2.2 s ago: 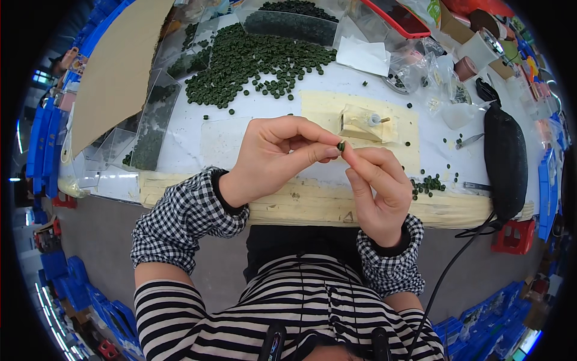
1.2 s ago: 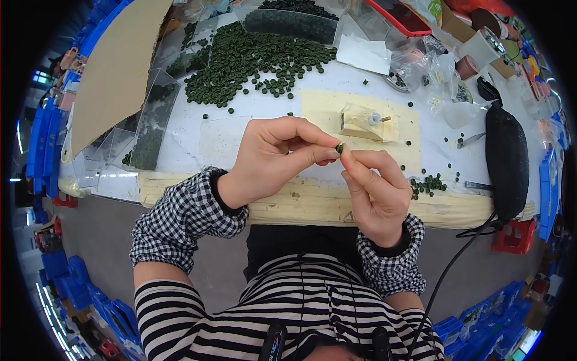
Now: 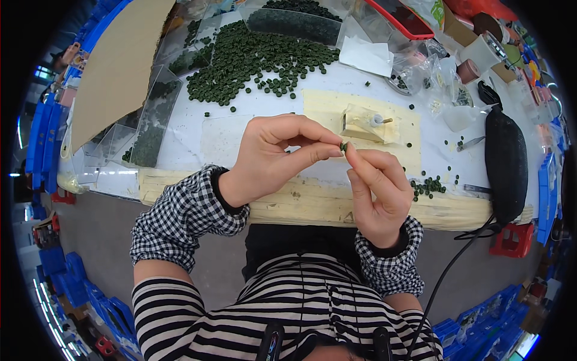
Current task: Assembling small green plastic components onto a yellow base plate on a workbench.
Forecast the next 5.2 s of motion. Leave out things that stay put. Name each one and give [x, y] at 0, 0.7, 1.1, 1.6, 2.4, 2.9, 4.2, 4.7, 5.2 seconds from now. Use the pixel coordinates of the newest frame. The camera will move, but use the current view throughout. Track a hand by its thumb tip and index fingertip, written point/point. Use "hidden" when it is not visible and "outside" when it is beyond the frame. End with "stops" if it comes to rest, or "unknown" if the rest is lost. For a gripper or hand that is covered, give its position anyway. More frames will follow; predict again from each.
small green ring component: [343, 146] [344, 148] [342, 149] [344, 147] [344, 149] [345, 150] [341, 158] [342, 154] [344, 150]
left hand: [327, 152]/[335, 140] [325, 152]/[336, 142] [322, 151]/[337, 143] [324, 152]/[336, 142] [328, 154]/[337, 143] [329, 158]/[340, 144] [330, 164]/[335, 154] [329, 158]/[335, 146] [329, 155]/[342, 141]

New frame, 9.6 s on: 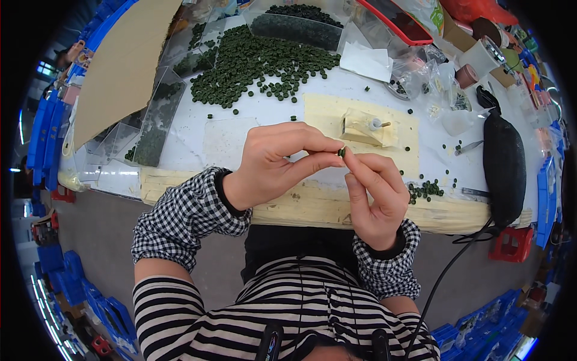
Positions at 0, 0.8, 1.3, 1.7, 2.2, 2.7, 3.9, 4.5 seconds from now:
small green ring component: [342, 153] [336, 155] [334, 162] [334, 160] [339, 145] [342, 150] [340, 146] [342, 152]
needle applicator with wooden handle: [384, 125] [384, 125] [384, 125] [384, 125] [384, 125] [384, 125] [384, 123] [367, 145]
left hand: [333, 163]/[339, 145] [327, 159]/[333, 148] [325, 164]/[333, 154] [327, 164]/[333, 153] [328, 147]/[343, 141] [331, 152]/[347, 143] [329, 147]/[348, 137] [330, 154]/[350, 144]

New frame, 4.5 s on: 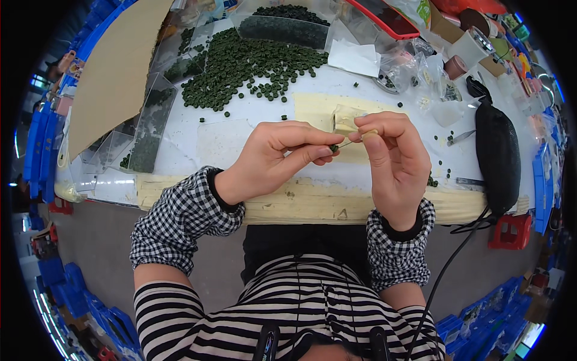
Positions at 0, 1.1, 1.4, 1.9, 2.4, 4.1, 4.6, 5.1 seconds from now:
small green ring component: [334, 148] [325, 134] [278, 87] hidden hidden hidden hidden hidden
needle applicator with wooden handle: [357, 139] [377, 113] [371, 119] stops
left hand: [322, 151]/[340, 139] [316, 141]/[325, 128] [276, 95]/[276, 87] [294, 124]/[307, 108] [304, 83]/[314, 71] unknown
right hand: [364, 134]/[363, 129] [384, 115]/[390, 110] [385, 117]/[387, 103] [387, 123]/[390, 110] [387, 125]/[390, 115] [368, 137]/[373, 125] stops

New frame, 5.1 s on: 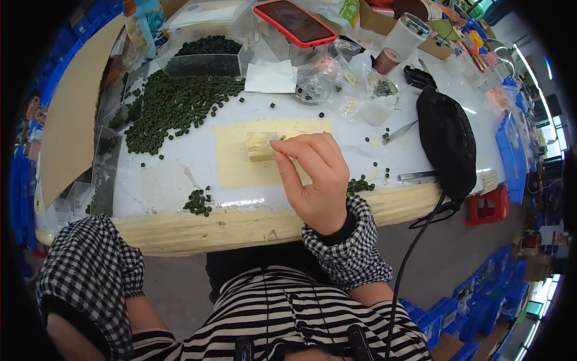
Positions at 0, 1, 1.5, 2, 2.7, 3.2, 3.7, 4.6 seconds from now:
left hand: [173, 343]/[146, 278] [149, 311]/[131, 247] [145, 334]/[116, 282] [142, 360]/[107, 327] [132, 358]/[101, 334] unknown
right hand: [283, 155]/[281, 145] [286, 154]/[284, 144] [288, 148]/[286, 140] [316, 171]/[317, 158] [356, 196]/[345, 169] [324, 193]/[317, 176] [318, 195]/[311, 184] [308, 183]/[304, 175]

